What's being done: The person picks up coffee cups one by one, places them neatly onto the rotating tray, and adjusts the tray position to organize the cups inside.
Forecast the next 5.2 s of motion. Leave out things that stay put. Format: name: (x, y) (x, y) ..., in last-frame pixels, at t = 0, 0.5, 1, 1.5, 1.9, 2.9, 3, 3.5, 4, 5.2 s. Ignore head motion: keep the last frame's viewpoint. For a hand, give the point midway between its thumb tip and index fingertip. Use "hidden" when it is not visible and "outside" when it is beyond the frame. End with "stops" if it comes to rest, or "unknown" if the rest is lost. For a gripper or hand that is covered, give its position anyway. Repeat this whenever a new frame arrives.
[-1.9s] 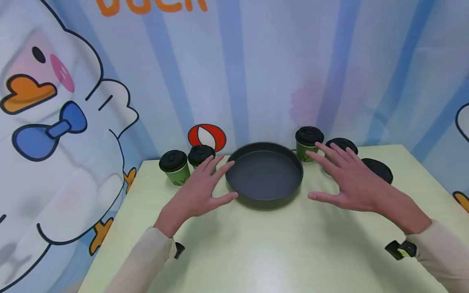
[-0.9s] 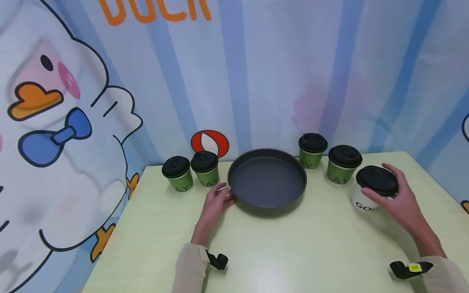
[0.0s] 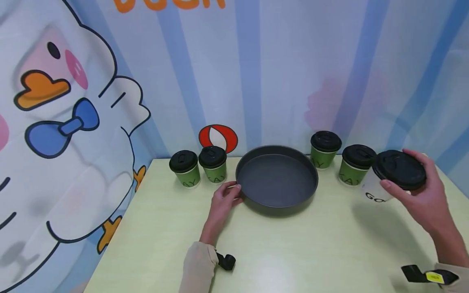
white coffee cup with black lid: (391, 177) (305, 171) (275, 186) (274, 187) (274, 187) (259, 184) (258, 184) (252, 180) (249, 176) (248, 173)
right hand: (379, 165) (301, 158) (268, 176) (277, 172) (310, 178) (305, 191) (306, 188) (306, 189) (306, 186) (350, 152)

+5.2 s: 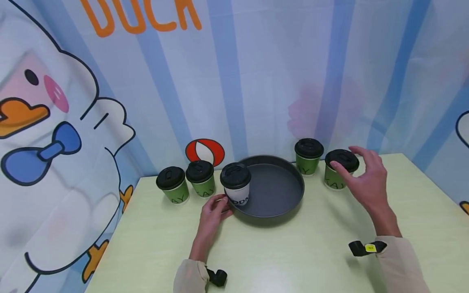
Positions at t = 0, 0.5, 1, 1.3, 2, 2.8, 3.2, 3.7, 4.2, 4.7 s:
white coffee cup with black lid: (237, 184) (237, 184) (237, 184) (237, 184) (237, 184) (237, 184) (237, 184) (237, 184) (237, 184) (235, 174)
green coffee cup with black lid: (339, 169) (338, 169) (338, 172) (338, 165) (282, 187) (263, 196) (263, 197) (263, 197) (263, 197) (251, 196)
right hand: (332, 156) (329, 163) (328, 165) (329, 159) (277, 179) (255, 191) (255, 192) (260, 187) (297, 181) (294, 194)

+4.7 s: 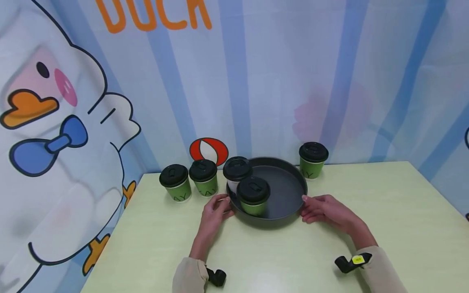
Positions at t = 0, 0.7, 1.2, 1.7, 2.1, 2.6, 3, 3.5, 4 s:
white coffee cup with black lid: (237, 175) (239, 169) (243, 164) (247, 162) stops
green coffee cup with black lid: (254, 197) (246, 194) (241, 190) (239, 187) stops
right hand: (296, 197) (298, 191) (298, 193) (296, 193) (298, 193) (314, 162) (304, 159) (302, 155) (305, 158)

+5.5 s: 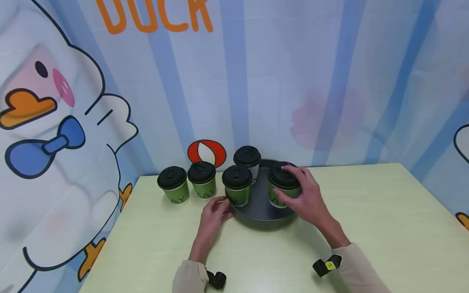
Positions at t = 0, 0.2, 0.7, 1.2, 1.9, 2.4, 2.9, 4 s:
white coffee cup with black lid: (248, 163) (248, 163) (248, 163) (248, 163) (248, 163) (254, 161) (260, 160) (275, 163)
green coffee cup with black lid: (237, 186) (237, 186) (237, 186) (237, 186) (237, 186) (236, 178) (237, 172) (249, 163)
green coffee cup with black lid: (283, 185) (273, 194) (264, 198) (262, 198) (261, 199) (255, 197) (248, 195) (238, 184)
right hand: (275, 177) (265, 186) (256, 194) (254, 194) (296, 186) (294, 195) (295, 197) (295, 192)

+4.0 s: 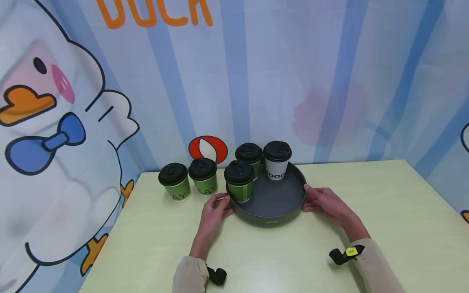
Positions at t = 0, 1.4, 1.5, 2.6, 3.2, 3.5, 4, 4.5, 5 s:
white coffee cup with black lid: (276, 160) (289, 168) stops
green coffee cup with black lid: (250, 160) (263, 159) stops
green coffee cup with black lid: (240, 181) (241, 171) (241, 170) (247, 167) stops
green coffee cup with black lid: (204, 177) (204, 177) (204, 177) (204, 177) (206, 176) (209, 176) (212, 176) (210, 173) (218, 170)
left hand: (228, 192) (228, 192) (228, 192) (217, 169) (218, 166) (219, 166) (221, 167) (220, 164) (226, 159)

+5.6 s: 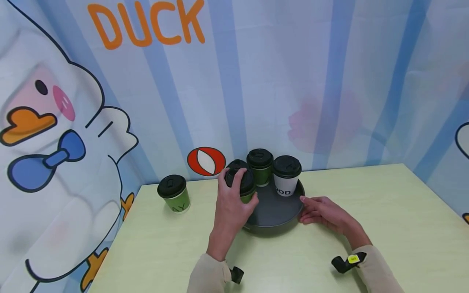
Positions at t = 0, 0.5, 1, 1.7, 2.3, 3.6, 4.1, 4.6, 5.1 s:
white coffee cup with black lid: (287, 176) (287, 176) (287, 176) (287, 176) (287, 176) (290, 180) (292, 184) (292, 188) (292, 189)
green coffee cup with black lid: (260, 168) (260, 168) (260, 168) (260, 168) (260, 168) (266, 167) (271, 167) (276, 168) (277, 168)
green coffee cup with black lid: (238, 173) (238, 173) (238, 173) (238, 173) (238, 173) (239, 171) (242, 168) (247, 168) (248, 169)
green coffee cup with black lid: (242, 188) (248, 194) (247, 198) (248, 200) (248, 200) (243, 197) (241, 194) (239, 190) (239, 188)
left hand: (249, 179) (255, 184) (254, 187) (255, 188) (254, 188) (228, 196) stops

